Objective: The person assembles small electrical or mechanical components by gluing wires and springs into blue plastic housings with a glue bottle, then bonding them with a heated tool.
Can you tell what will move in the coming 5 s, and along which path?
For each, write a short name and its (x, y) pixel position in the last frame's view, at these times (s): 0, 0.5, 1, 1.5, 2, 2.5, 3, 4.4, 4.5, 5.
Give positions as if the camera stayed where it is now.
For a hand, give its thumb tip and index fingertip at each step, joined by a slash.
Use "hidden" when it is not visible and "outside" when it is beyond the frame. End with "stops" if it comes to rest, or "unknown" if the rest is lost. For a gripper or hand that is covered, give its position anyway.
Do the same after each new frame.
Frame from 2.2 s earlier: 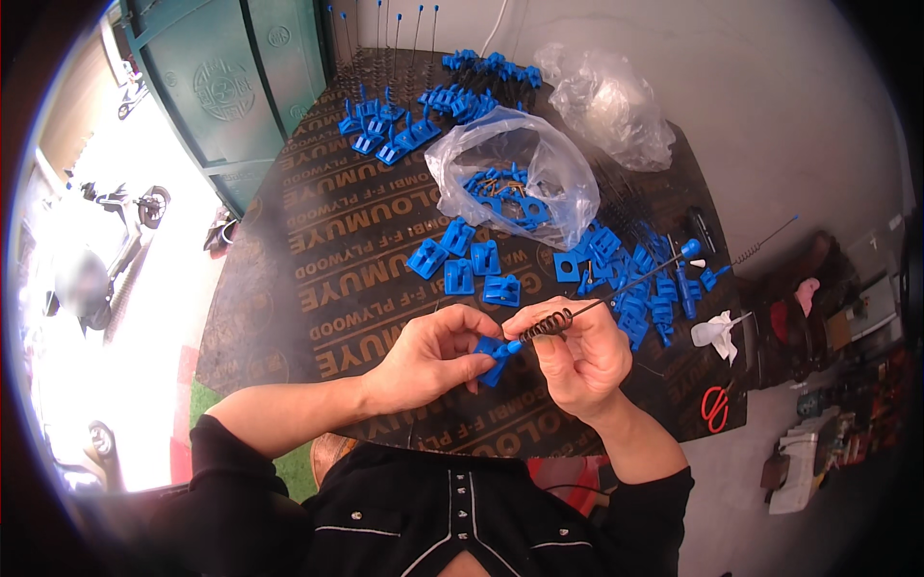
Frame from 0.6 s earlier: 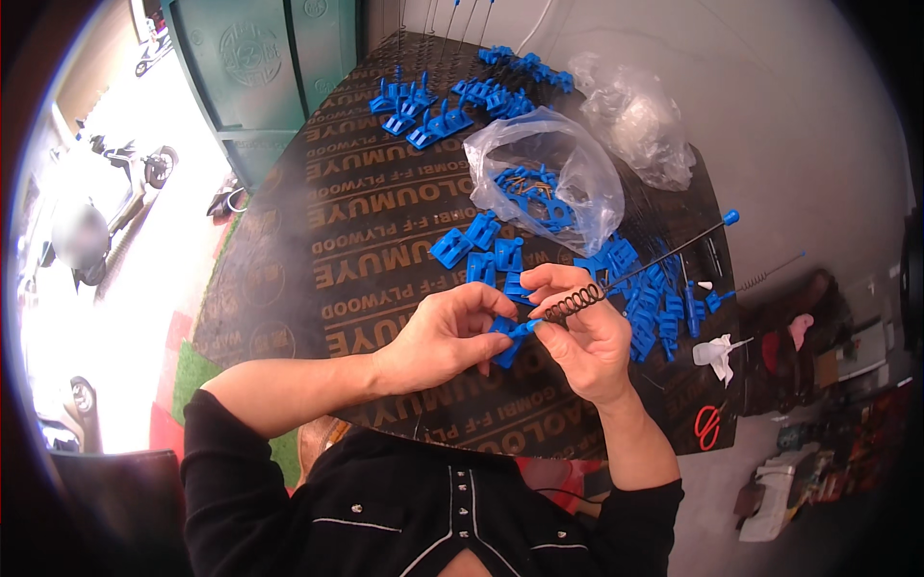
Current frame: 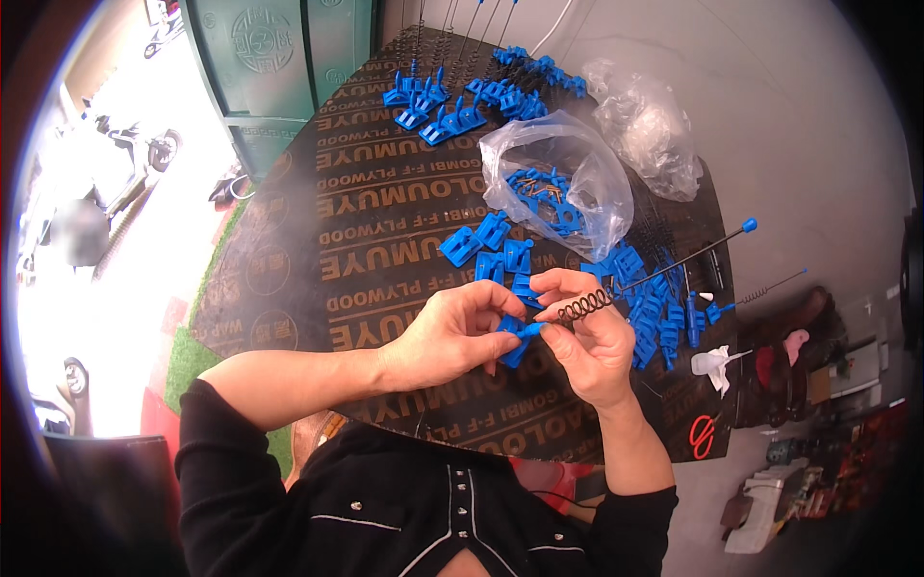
black spring rod with blue tip: (624, 288) (624, 285) (624, 283) (625, 282) (630, 284) (629, 283) (631, 287) (626, 291) (626, 291) (615, 259)

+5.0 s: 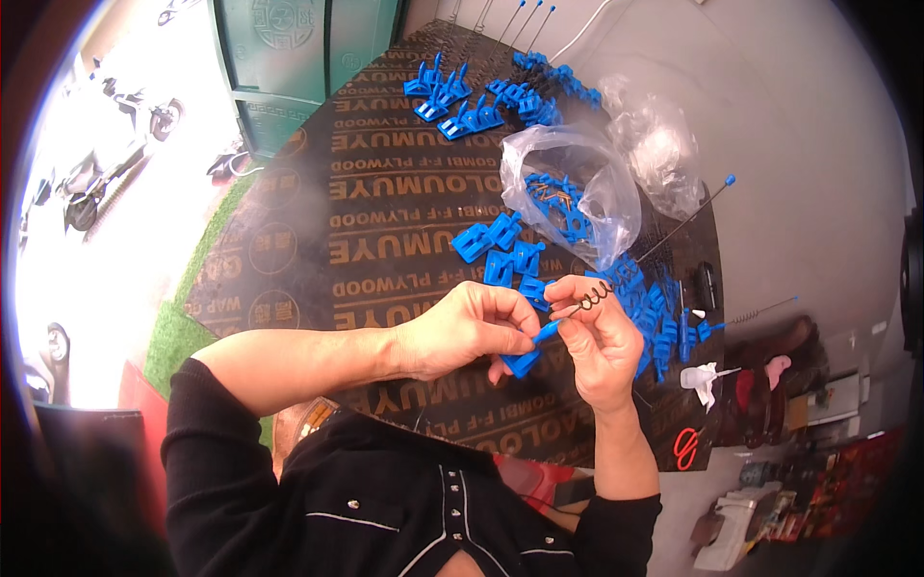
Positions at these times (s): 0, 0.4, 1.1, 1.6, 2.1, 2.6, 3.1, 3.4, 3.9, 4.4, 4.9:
blue plastic base with peg: (523, 355) (527, 353) (522, 349) (519, 351) (518, 351) (519, 351) (519, 349) (532, 341) (610, 303) stops
black spring rod with blue tip: (627, 268) (633, 270) (636, 279) (635, 284) (632, 289) (629, 293) (628, 276) (645, 261) (730, 200) (723, 194) (728, 204)
left hand: (530, 343)/(533, 340) (531, 344)/(540, 338) (535, 334)/(540, 330) (529, 338)/(533, 332) (526, 336)/(533, 331) (525, 337)/(530, 333) (532, 330)/(536, 330) (549, 320)/(553, 321) (634, 277)/(640, 278) (629, 269)/(634, 268) (628, 272)/(637, 269)
right hand: (556, 321)/(562, 321) (560, 320)/(560, 317) (557, 320)/(556, 312) (551, 321)/(554, 311) (548, 321)/(548, 308) (544, 322)/(546, 311) (549, 316)/(551, 312) (573, 303)/(572, 302) (659, 253)/(653, 255) (656, 246)/(654, 258) (658, 254)/(660, 268)

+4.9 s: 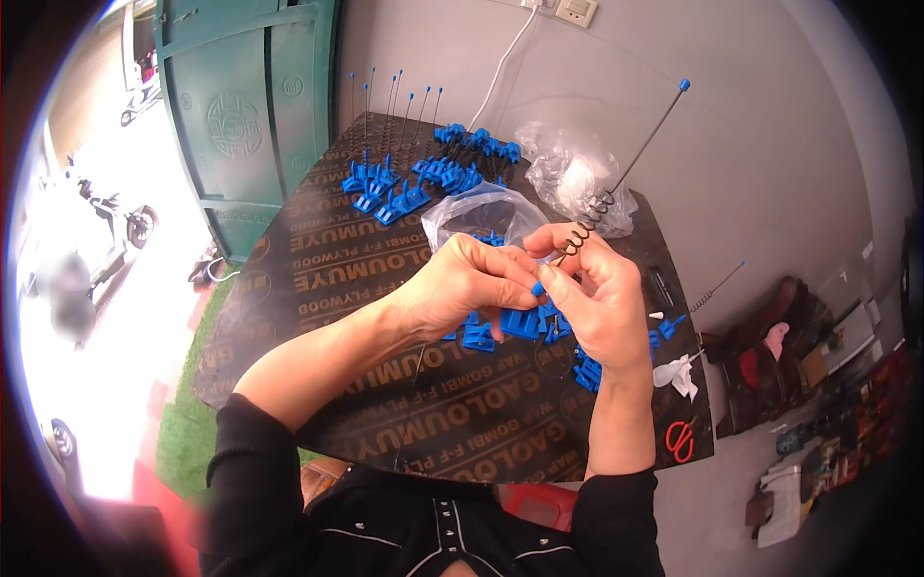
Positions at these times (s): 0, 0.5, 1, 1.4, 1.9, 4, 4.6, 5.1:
blue plastic base with peg: (520, 320) (507, 358) (486, 404) (485, 411) (482, 410) (481, 402) stops
black spring rod with blue tip: (599, 209) (577, 253) (543, 325) (536, 346) (535, 364) (535, 366) stops
left hand: (530, 296)/(540, 292) (513, 340)/(522, 335) (488, 394)/(493, 387) (482, 402)/(489, 397) (475, 401)/(485, 395) unknown
right hand: (546, 274)/(554, 285) (527, 317)/(529, 315) (500, 376)/(503, 372) (497, 387)/(494, 373) (496, 392)/(496, 384) (492, 392)/(504, 393) stops

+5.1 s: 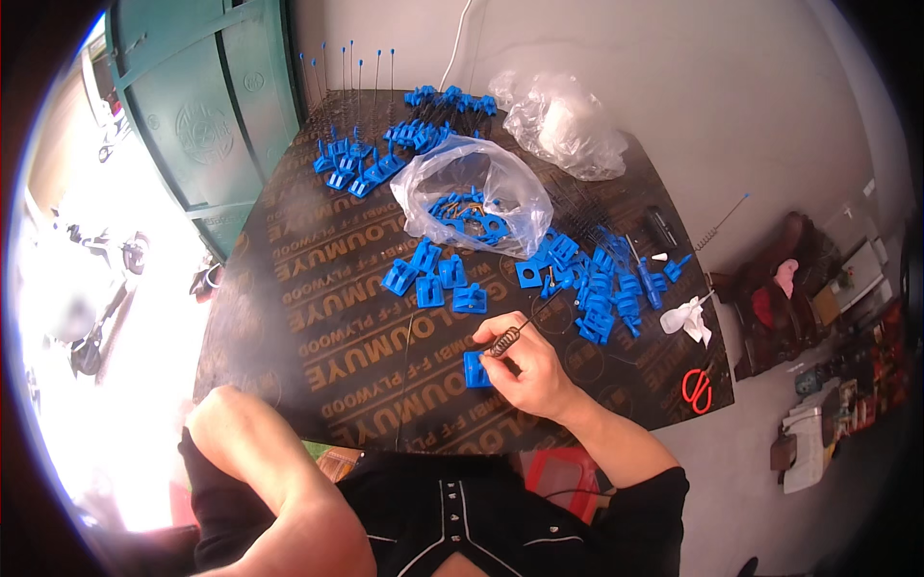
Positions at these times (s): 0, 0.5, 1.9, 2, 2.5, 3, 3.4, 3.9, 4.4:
black spring rod with blue tip: (525, 325) (531, 323) (538, 325) (537, 323) (536, 325) (531, 321) (528, 320) (519, 323) (506, 337)
left hand: outside (445, 475)/(455, 472) (457, 452)/(459, 445) (456, 449)/(458, 442) (452, 442)/(457, 437) (449, 440)/(452, 435) (447, 438)/(450, 434) (443, 435)/(444, 431) (433, 424)/(436, 421)

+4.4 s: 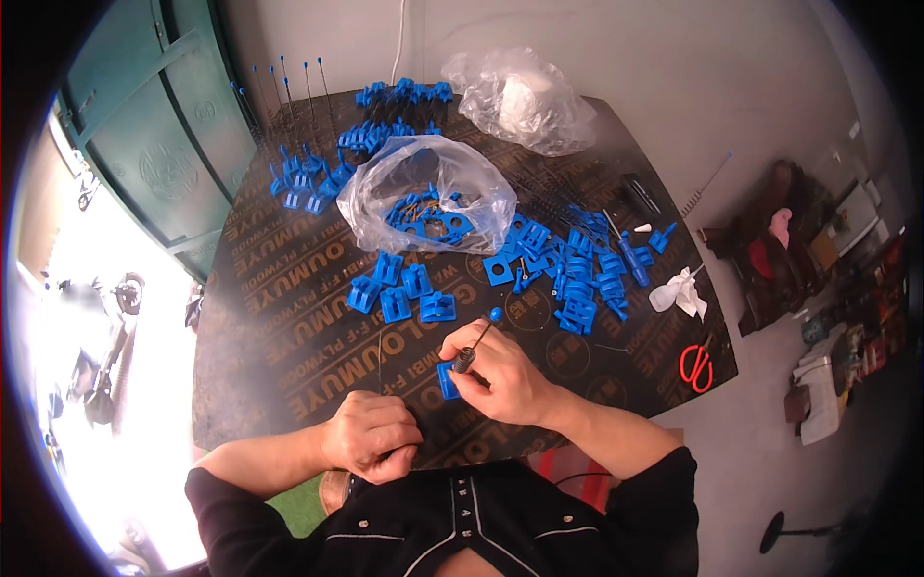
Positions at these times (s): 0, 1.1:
black spring rod with blue tip: (475, 345) (503, 352)

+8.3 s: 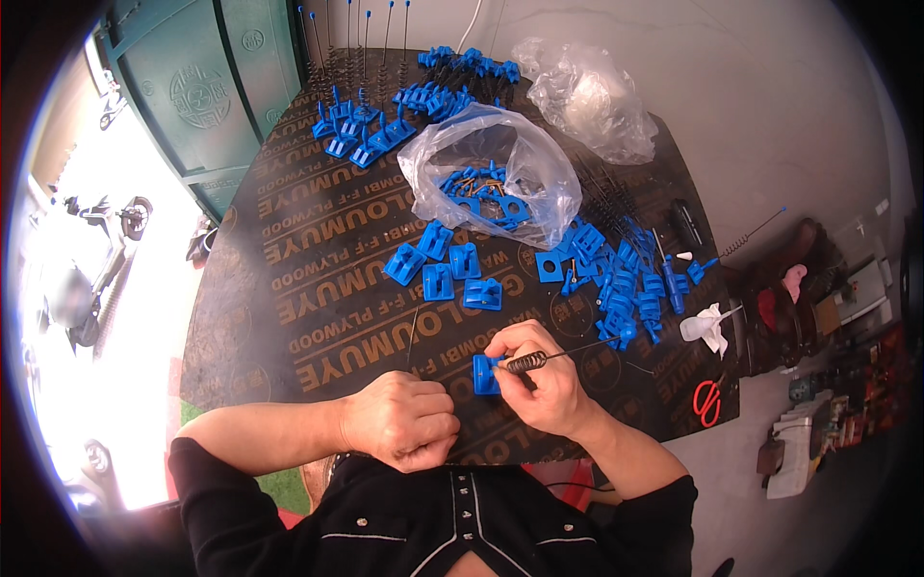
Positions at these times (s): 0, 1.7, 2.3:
right hand: (502, 368)/(502, 355) (498, 374)/(504, 352) (516, 370)/(532, 353)

